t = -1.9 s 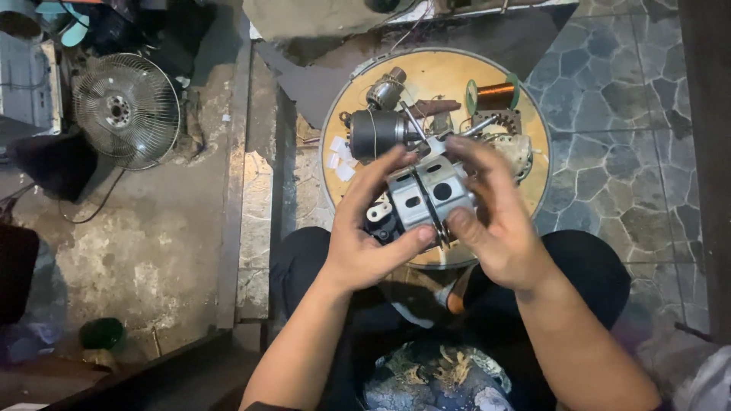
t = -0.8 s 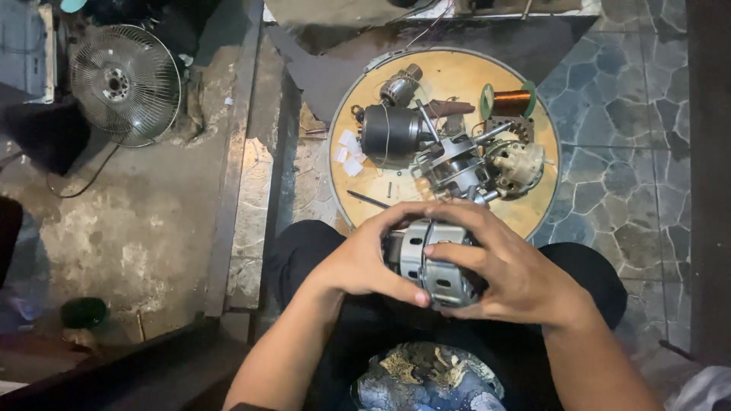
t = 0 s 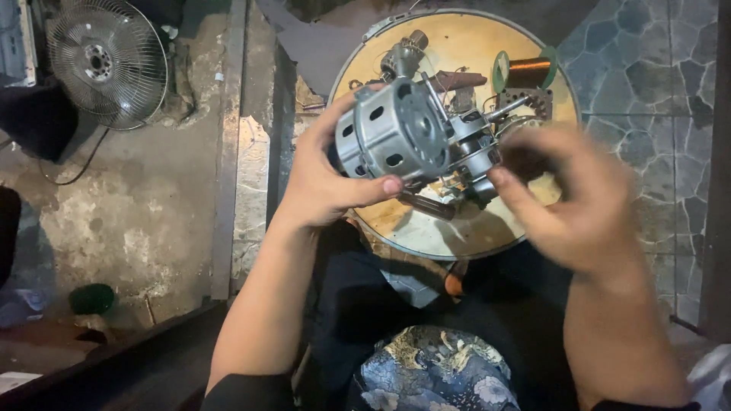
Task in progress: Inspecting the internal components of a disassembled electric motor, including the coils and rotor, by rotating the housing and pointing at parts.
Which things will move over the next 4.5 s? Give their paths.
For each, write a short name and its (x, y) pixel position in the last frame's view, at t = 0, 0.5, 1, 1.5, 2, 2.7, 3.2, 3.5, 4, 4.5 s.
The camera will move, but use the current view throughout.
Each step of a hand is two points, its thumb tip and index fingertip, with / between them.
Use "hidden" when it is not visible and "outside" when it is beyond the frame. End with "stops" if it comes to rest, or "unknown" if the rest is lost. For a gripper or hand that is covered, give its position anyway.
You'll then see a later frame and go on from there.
silver vented motor housing: (392, 135) (384, 137) (400, 152) (391, 151) (454, 184) (459, 178) (456, 164) (452, 169) (456, 163) (464, 167)
left hand: (395, 184)/(387, 96) (411, 182)/(371, 98) (424, 200)/(378, 102) (420, 199)/(366, 99) (474, 235)/(442, 133) (478, 226)/(446, 129) (483, 206)/(453, 144) (477, 203)/(465, 153) (482, 213)/(441, 127) (489, 219)/(448, 123)
right hand: (497, 173)/(507, 147) (391, 183)/(384, 180) (374, 164)/(361, 153) (451, 231)/(441, 219) (516, 233)/(504, 226) (514, 222)/(499, 211) (494, 191)/(483, 180) (488, 189)/(477, 174) (494, 201)/(490, 189) (506, 199)/(508, 191)

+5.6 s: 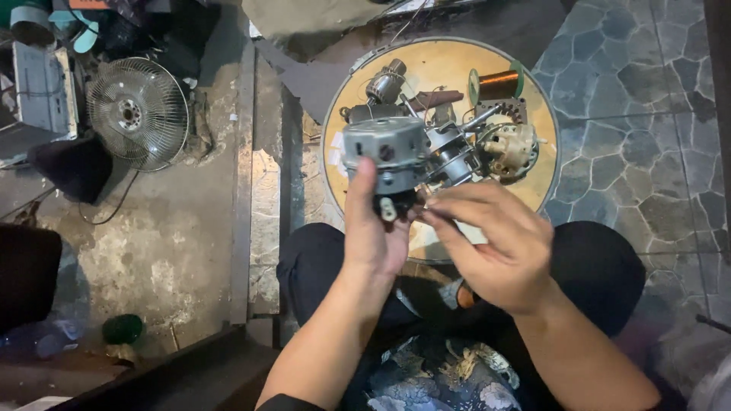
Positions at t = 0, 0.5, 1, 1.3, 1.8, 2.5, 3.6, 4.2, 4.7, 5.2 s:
silver vented motor housing: (385, 156) (398, 168) (394, 170) (389, 170) (398, 177) (408, 187) (385, 204) (348, 202) (326, 207) (331, 209)
small metal screw: (418, 202) (417, 219) (413, 210) hidden hidden hidden hidden hidden hidden hidden
left hand: (367, 165)/(394, 150) (436, 193)/(364, 139) (423, 195)/(357, 145) (423, 202)/(347, 150) (430, 208)/(375, 142) (430, 225)/(394, 157) (352, 217)/(374, 167) (313, 213)/(338, 173) (297, 219)/(304, 177) (312, 221)/(307, 179)
right hand: (424, 214)/(432, 202) (413, 240)/(415, 232) (402, 221)/(413, 223) (402, 215)/(424, 216) (423, 211)/(450, 192) (444, 213)/(446, 199) (440, 202)/(441, 171) (477, 174)/(479, 160) (386, 194)/(385, 191) (383, 192)/(385, 193)

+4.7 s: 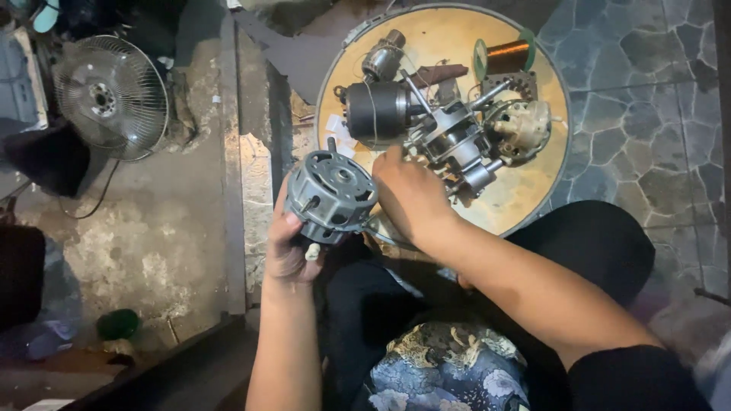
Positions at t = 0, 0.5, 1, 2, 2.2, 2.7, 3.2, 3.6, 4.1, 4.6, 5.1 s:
silver vented motor housing: (331, 198) (336, 199) (377, 199) (404, 211) (404, 214) (407, 210) (406, 216) (411, 214) (417, 205) (423, 207) (418, 203)
left hand: (301, 213)/(305, 165) (317, 214)/(308, 166) (378, 221)/(356, 165) (406, 235)/(390, 184) (407, 235)/(391, 184) (412, 234)/(396, 179) (411, 241)/(400, 185) (417, 243)/(396, 179) (426, 238)/(402, 170) (433, 244)/(409, 168) (423, 233)/(406, 168)
right hand: (392, 178)/(391, 175) (389, 177)/(390, 177) (427, 205)/(425, 192) (440, 237)/(435, 214) (445, 233)/(438, 214) (449, 228)/(444, 214) (438, 238)/(444, 210) (459, 220)/(455, 186) (447, 224)/(463, 171) (445, 205)/(467, 159) (459, 207)/(478, 154)

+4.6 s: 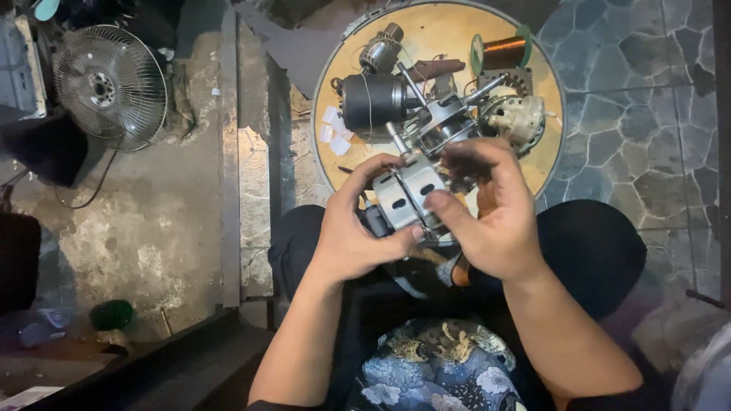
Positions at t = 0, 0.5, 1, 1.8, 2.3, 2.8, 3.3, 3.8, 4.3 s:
silver vented motor housing: (410, 198) (405, 193) (403, 198) (412, 205) (417, 206) (395, 195) (405, 198) (417, 204) (423, 204)
left hand: (419, 234)/(399, 159) (409, 222)/(395, 159) (406, 224)/(392, 163) (414, 235)/(401, 169) (423, 237)/(410, 171) (397, 220)/(381, 160) (406, 227)/(395, 164) (417, 238)/(409, 168) (428, 240)/(415, 170)
right hand: (431, 195)/(454, 151) (444, 197)/(463, 144) (431, 213)/(455, 162) (433, 215)/(448, 164) (432, 197)/(449, 151) (438, 227)/(445, 208) (436, 227)/(434, 220) (440, 219)/(438, 189) (440, 195)/(451, 153)

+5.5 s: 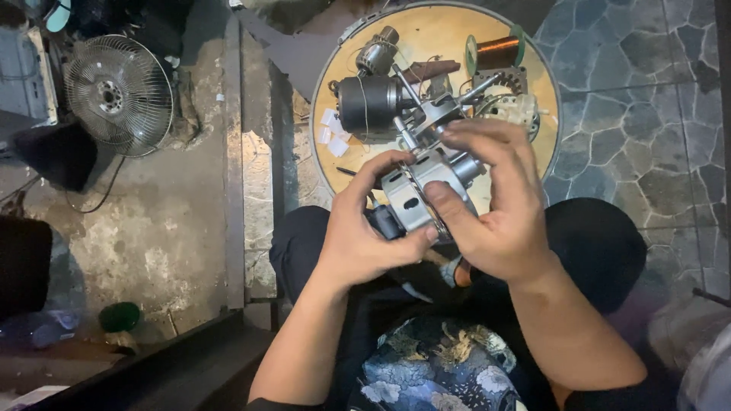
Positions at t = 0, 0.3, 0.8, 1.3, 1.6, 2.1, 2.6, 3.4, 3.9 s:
silver vented motor housing: (420, 195) (418, 194) (421, 198) (415, 204) (417, 207) (412, 208) (413, 213) stops
left hand: (428, 229)/(412, 160) (422, 229)/(407, 160) (424, 249)/(389, 153) (410, 250)/(385, 158) (409, 256)/(392, 148) (408, 260)/(392, 157) (402, 264)/(397, 161) (401, 267)/(393, 167) (399, 268)/(393, 166)
right hand: (433, 183)/(449, 136) (436, 195)/(441, 152) (433, 233)/(434, 141) (412, 250)/(431, 153) (402, 256)/(425, 159) (400, 261)/(429, 157) (398, 264)/(430, 159) (395, 270)/(427, 165) (396, 270)/(426, 163)

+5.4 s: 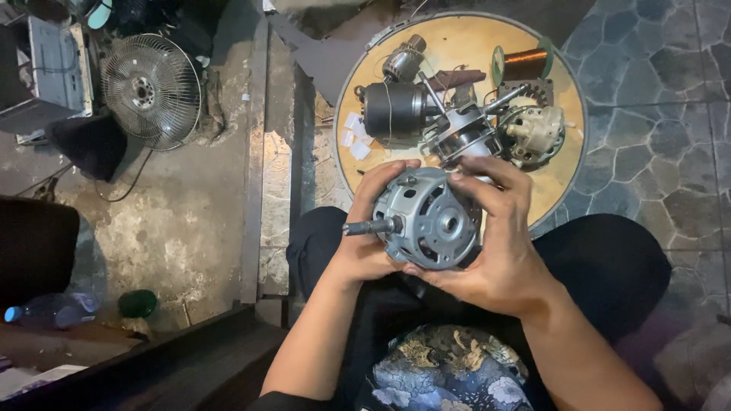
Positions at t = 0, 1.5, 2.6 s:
silver vented motor housing: (426, 219) (382, 186) (357, 175)
left hand: (414, 263)/(403, 169) (360, 213)/(355, 148) (331, 186)/(332, 146)
right hand: (412, 271)/(464, 177) (367, 233)/(407, 170) (466, 211)/(464, 202)

